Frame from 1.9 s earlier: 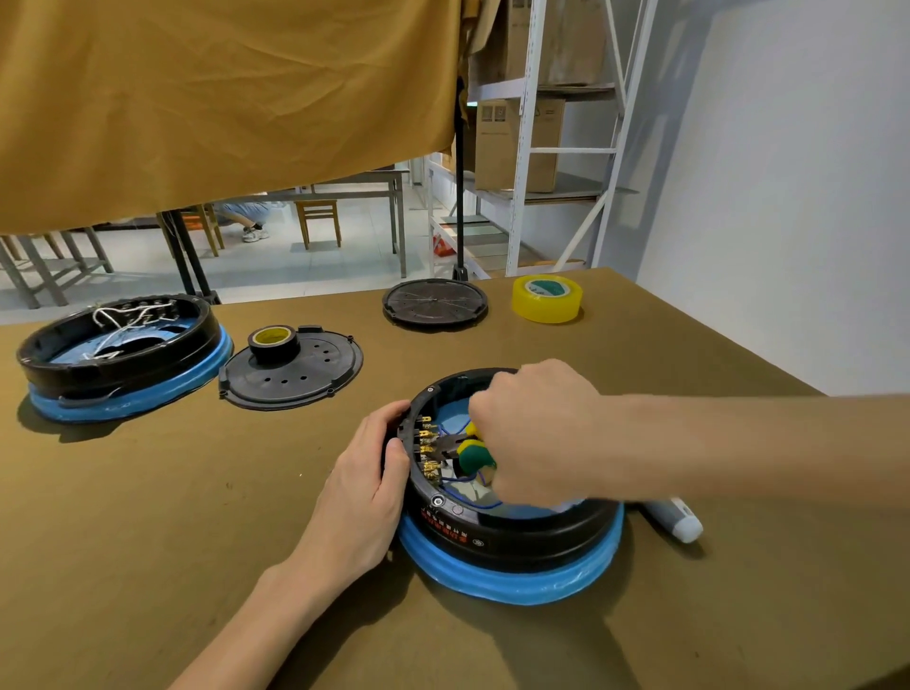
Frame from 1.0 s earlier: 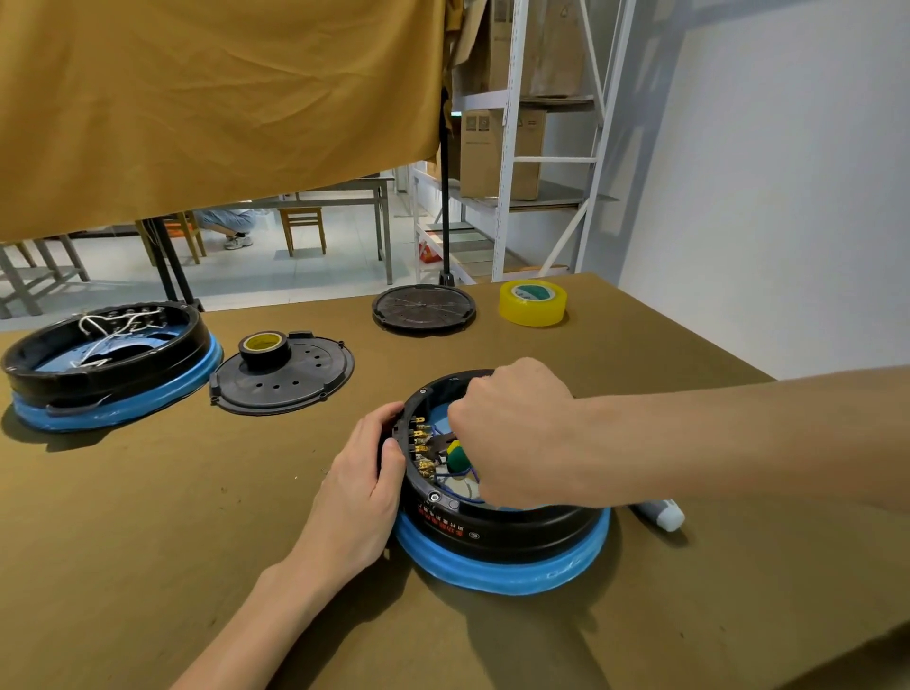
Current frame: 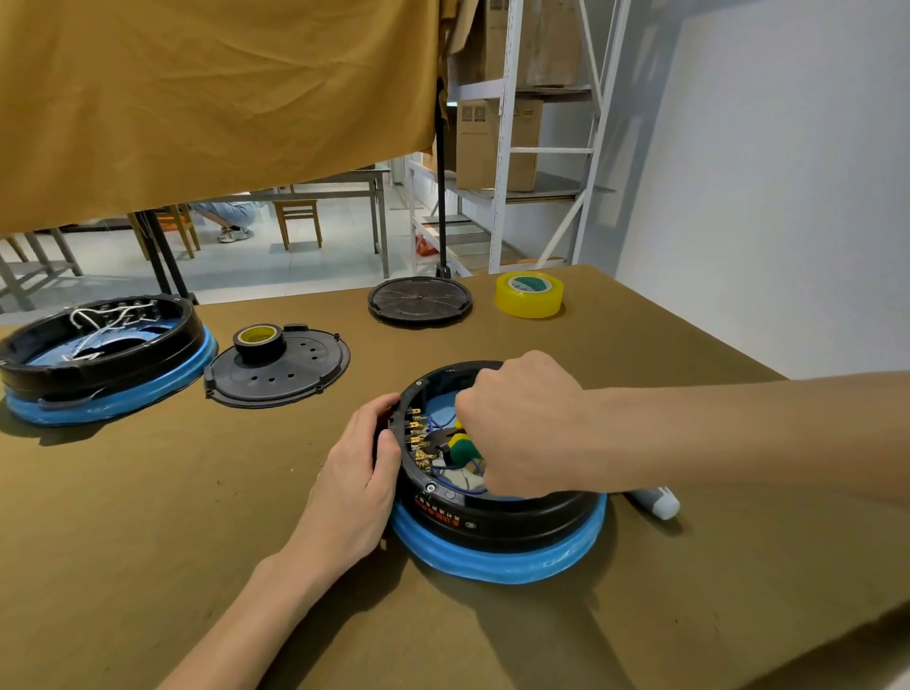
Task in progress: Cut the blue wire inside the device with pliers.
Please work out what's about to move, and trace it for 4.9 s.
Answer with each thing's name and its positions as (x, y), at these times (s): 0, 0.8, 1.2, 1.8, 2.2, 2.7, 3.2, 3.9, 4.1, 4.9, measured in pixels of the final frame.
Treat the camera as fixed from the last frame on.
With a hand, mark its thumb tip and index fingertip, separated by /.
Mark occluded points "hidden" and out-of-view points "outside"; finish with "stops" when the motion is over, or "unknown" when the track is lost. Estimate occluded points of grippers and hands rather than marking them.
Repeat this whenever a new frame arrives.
green and yellow pliers: (456, 444) (472, 440) (467, 438) (465, 436) (469, 446) (470, 444) (478, 443) (476, 443) (472, 444) (535, 338)
right hand: (480, 440)/(494, 423) (485, 459)/(503, 426) (480, 443)/(498, 410) (480, 434)/(492, 400) (498, 435)/(503, 416) (499, 440)/(499, 418) (494, 449)/(506, 424) (503, 449)/(513, 425) (502, 425)/(501, 415) (544, 364)/(539, 321)

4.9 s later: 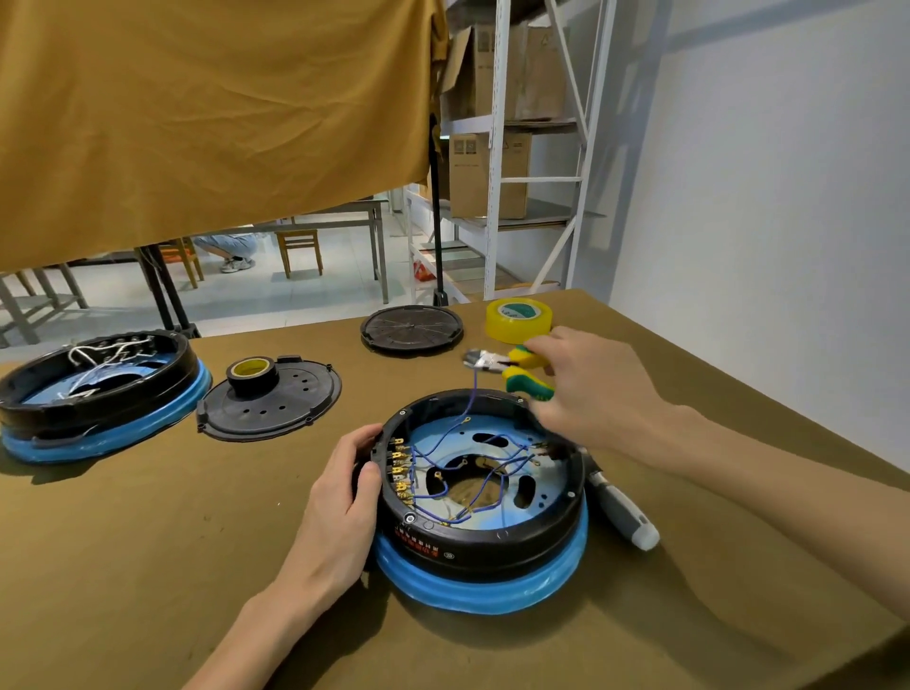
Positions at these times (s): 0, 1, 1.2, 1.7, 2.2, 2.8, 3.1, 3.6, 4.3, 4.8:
green and yellow pliers: (515, 368) (630, 401) (631, 407) (577, 401) (484, 389) (447, 428) (439, 426) (428, 428) (436, 438) (437, 434)
blue wire with brass terminals: (471, 400) (580, 398) (588, 400) stops
right hand: (523, 393)/(518, 351) (627, 419)/(651, 402) (635, 425)/(659, 415) (573, 414)/(596, 409) (476, 412)/(480, 374) (452, 448)/(460, 409) (454, 432)/(464, 403) (443, 424)/(445, 396) (458, 435)/(450, 414) (452, 439)/(457, 412)

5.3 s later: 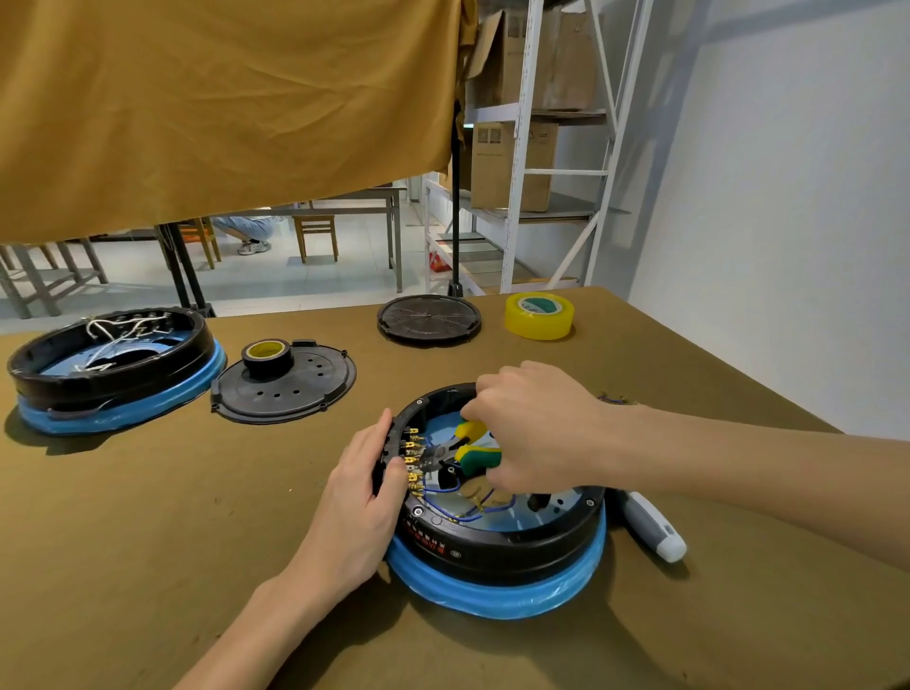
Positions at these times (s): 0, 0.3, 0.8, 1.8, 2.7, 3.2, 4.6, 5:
green and yellow pliers: (468, 448) (465, 446) (455, 439) (451, 430) (458, 438) (464, 440) (485, 405) (471, 419)
right hand: (481, 464)/(474, 422) (478, 456)/(483, 426) (471, 443)/(485, 415) (463, 434)/(469, 393) (470, 438)/(477, 415) (483, 449)/(487, 416) (493, 429)/(498, 395) (481, 439)/(470, 389)

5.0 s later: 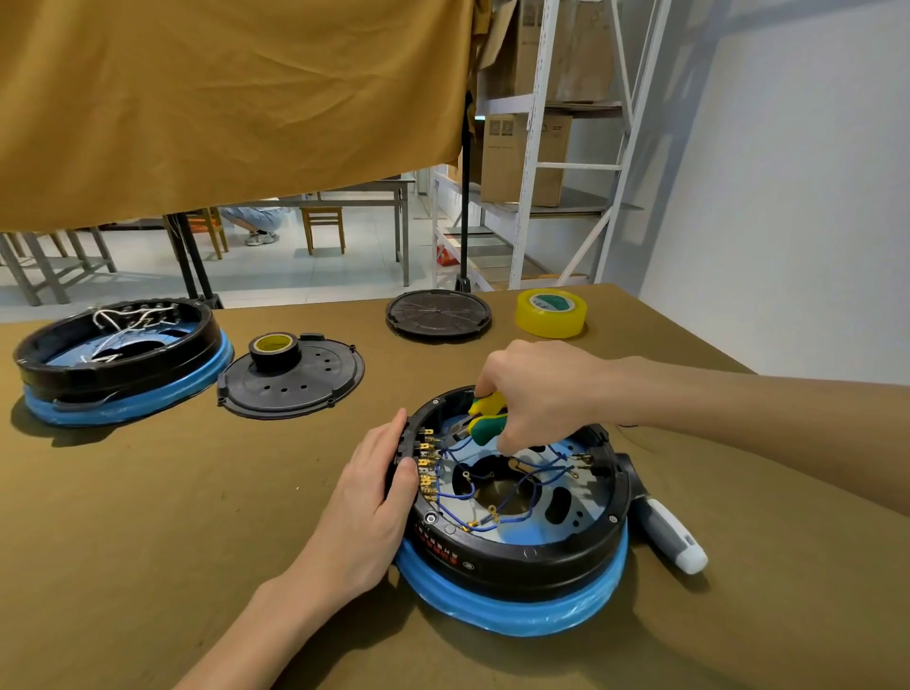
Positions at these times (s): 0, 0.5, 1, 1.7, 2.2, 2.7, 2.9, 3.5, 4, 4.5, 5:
green and yellow pliers: (483, 420) (475, 422) (480, 426) (485, 437) (482, 437) (506, 431) (520, 392) (629, 396) (565, 399) (497, 476) (485, 479)
blue wire with brass terminals: hidden hidden hidden hidden hidden (474, 453) (479, 417) (592, 399) (584, 397) (571, 395) (571, 395)
right hand: (494, 442)/(483, 389) (485, 425)/(474, 384) (489, 442)/(486, 399) (486, 456)/(492, 420) (494, 448)/(494, 417) (510, 444)/(503, 395) (517, 409)/(511, 373) (616, 412)/(637, 415) (562, 425)/(556, 382) (499, 505)/(483, 431) (486, 497)/(475, 432)

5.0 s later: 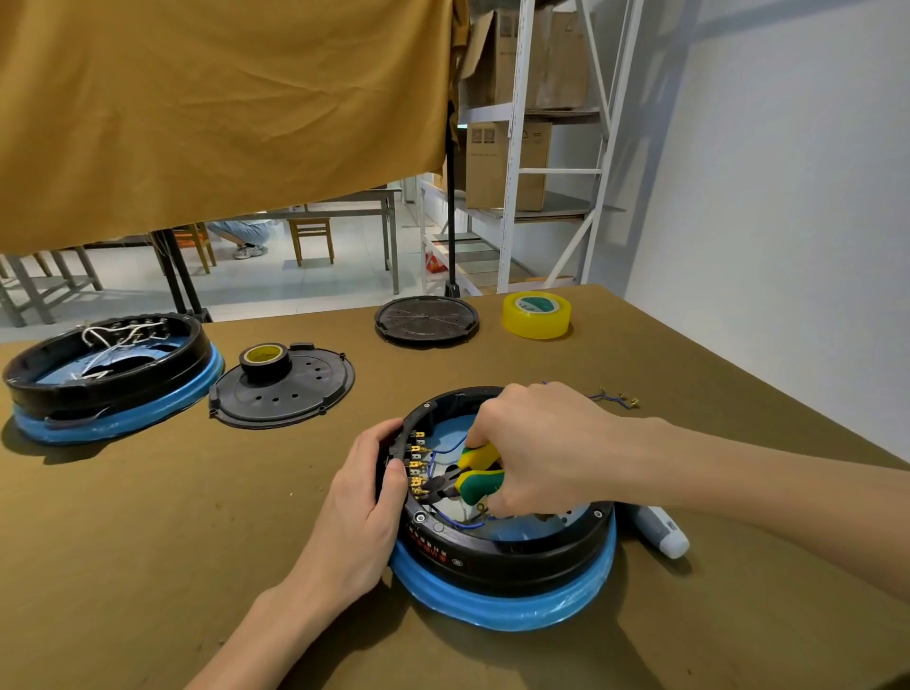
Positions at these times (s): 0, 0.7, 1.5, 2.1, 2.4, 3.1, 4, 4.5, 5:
green and yellow pliers: (472, 475) (476, 477) (485, 482) (479, 479) (470, 479) (468, 485) (475, 486) (480, 482) (496, 452)
right hand: (474, 493)/(462, 431) (479, 493)/(485, 453) (489, 498)/(490, 458) (477, 498)/(479, 450) (472, 490)/(486, 457) (471, 491)/(475, 456) (478, 496)/(479, 453) (481, 496)/(473, 446) (503, 465)/(463, 407)

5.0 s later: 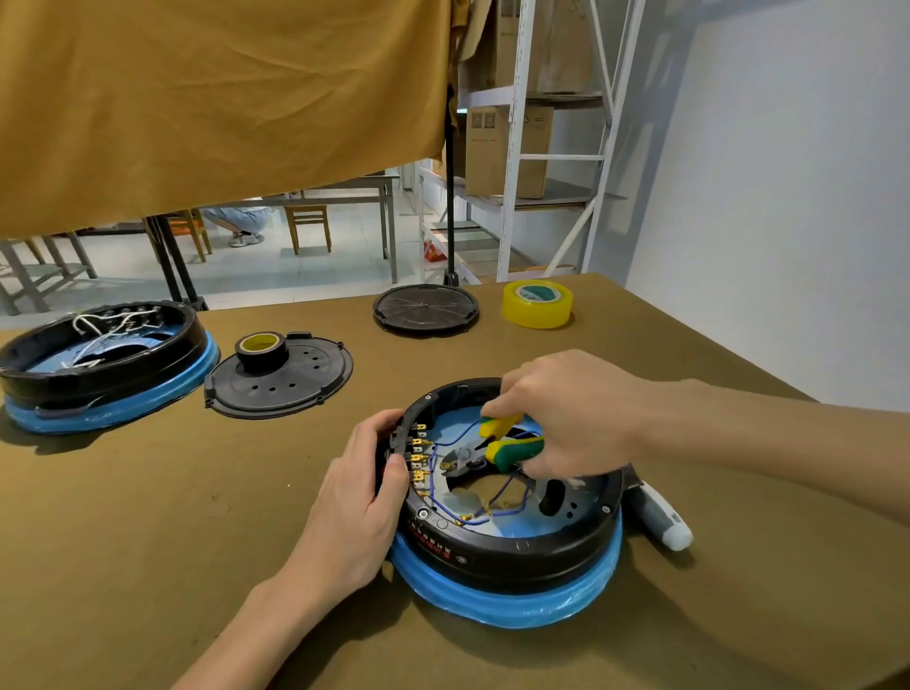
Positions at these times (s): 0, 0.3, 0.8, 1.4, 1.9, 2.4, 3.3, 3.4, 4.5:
green and yellow pliers: (498, 444) (549, 378) (613, 374) (543, 388) (481, 449) (499, 369) (483, 378) stops
blue wire with brass terminals: hidden (506, 490) (506, 490) (506, 490) (506, 490) (506, 490) (484, 504) (481, 504) (613, 405)
right hand: (506, 456)/(464, 397) (541, 402)/(529, 351) (600, 390)/(619, 380) (541, 418)/(527, 362) (481, 467)/(468, 405) (482, 393)/(498, 349) (480, 496)/(460, 490) (486, 486)/(472, 487) (456, 426)/(450, 429)

